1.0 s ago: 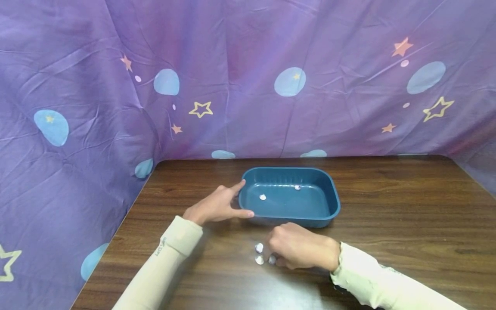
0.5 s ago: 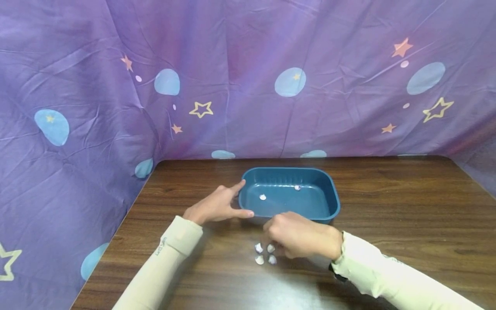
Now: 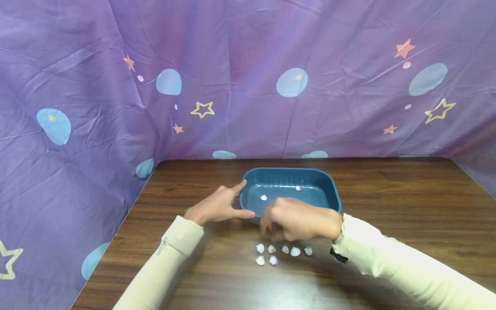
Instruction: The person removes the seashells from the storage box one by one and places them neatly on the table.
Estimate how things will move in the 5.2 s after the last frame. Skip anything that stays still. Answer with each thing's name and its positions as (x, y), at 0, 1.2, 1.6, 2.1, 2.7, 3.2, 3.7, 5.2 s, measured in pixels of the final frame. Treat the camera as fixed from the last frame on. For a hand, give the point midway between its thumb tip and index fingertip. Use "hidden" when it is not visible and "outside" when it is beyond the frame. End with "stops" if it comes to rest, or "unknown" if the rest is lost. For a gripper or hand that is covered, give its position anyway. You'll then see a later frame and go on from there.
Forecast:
small white seashell: (263, 197) (263, 197) (263, 197) (264, 199) (266, 199) (268, 198) (272, 191) (287, 255)
right hand: (275, 234) (277, 199) (274, 195) (272, 199) (272, 196) (274, 194) (279, 188) (295, 250)

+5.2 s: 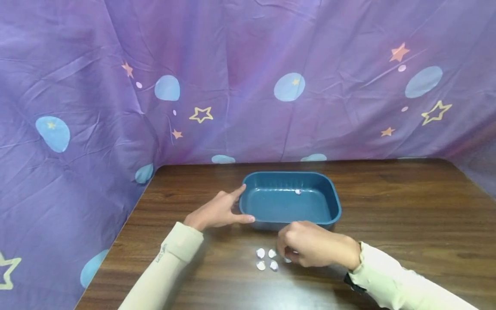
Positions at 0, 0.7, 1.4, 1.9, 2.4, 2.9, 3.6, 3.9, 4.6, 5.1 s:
right hand: (295, 253) (298, 260) (296, 259) (295, 260) (296, 251) (299, 221) (298, 193) (302, 190) stops

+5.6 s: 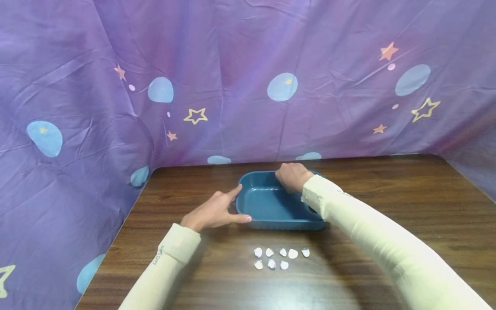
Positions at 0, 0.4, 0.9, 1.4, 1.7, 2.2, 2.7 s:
small pinkish-white seashell: hidden hidden hidden (295, 211) (296, 218) (298, 239) (298, 263)
right hand: (294, 183) (296, 186) (298, 192) (300, 208) (302, 218) (306, 238) (307, 263)

